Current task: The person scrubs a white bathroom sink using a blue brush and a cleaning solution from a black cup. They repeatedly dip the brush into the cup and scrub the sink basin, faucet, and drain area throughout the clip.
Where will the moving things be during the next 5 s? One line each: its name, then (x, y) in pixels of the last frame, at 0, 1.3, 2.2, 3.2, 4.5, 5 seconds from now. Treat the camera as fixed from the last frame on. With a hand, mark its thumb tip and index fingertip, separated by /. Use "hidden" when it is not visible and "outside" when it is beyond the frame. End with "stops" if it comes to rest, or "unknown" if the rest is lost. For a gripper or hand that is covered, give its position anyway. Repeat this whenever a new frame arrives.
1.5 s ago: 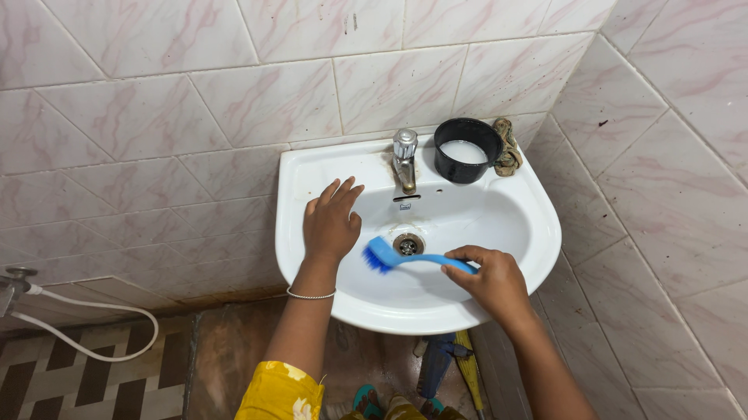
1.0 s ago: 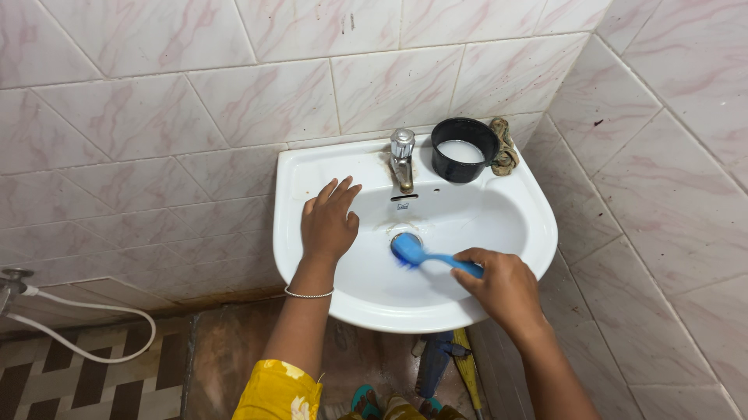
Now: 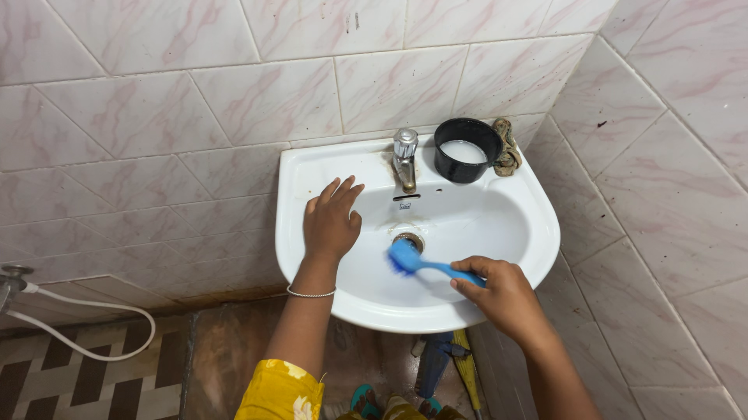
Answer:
blue scrub brush: (434, 266) (477, 254) (476, 252) (446, 253) (450, 258) (455, 256)
right hand: (456, 281)/(460, 267) (481, 268)/(482, 255) (481, 268)/(482, 253) (451, 275)/(452, 262) (451, 279)/(450, 261) (455, 283)/(455, 268)

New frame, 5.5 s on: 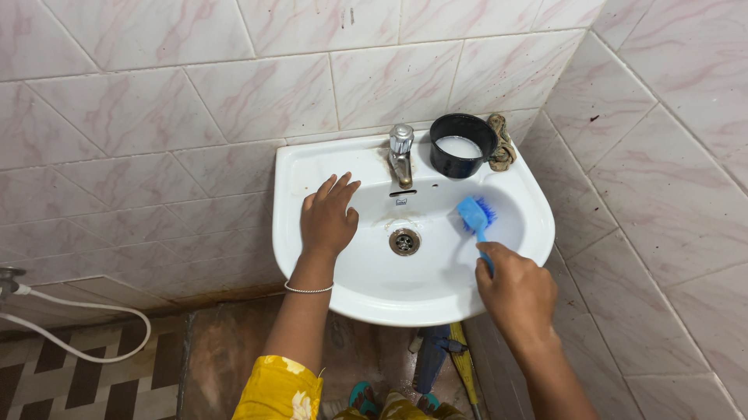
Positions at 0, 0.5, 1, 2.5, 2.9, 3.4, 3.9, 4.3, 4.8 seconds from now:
blue scrub brush: (482, 238) (425, 264) (453, 262) (426, 260) (425, 258) (417, 260) (433, 255) (421, 243) (387, 249)
right hand: (482, 261)/(483, 245) (442, 281)/(439, 270) (461, 273)/(459, 261) (442, 269)/(451, 258) (446, 265)/(455, 257) (444, 269)/(448, 258) (455, 275)/(447, 253) (438, 258)/(422, 238) (396, 255)/(393, 244)

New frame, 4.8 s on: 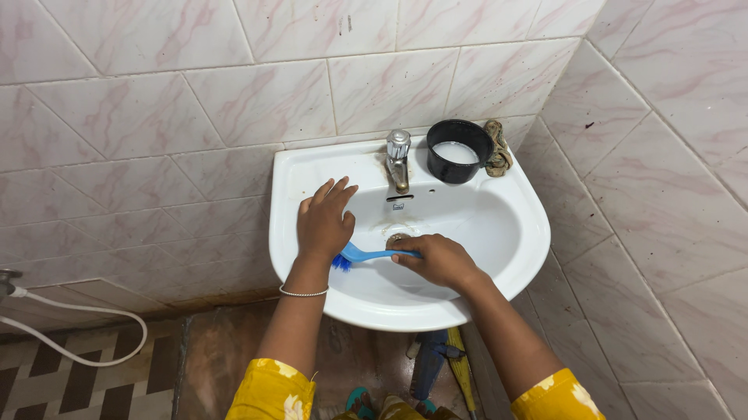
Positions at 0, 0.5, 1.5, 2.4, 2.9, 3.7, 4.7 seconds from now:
blue scrub brush: (383, 253) (386, 254) (398, 262) (409, 260) (420, 258) (437, 259) (415, 280)
left hand: (347, 215)/(355, 189) (324, 223)/(327, 206) (318, 220)/(325, 208) stops
right hand: (392, 259)/(390, 248) (397, 259)/(393, 249) (408, 269)/(404, 260) (432, 260)/(423, 257) (423, 258)/(408, 260) (443, 261)/(430, 262) (431, 281)/(418, 277)

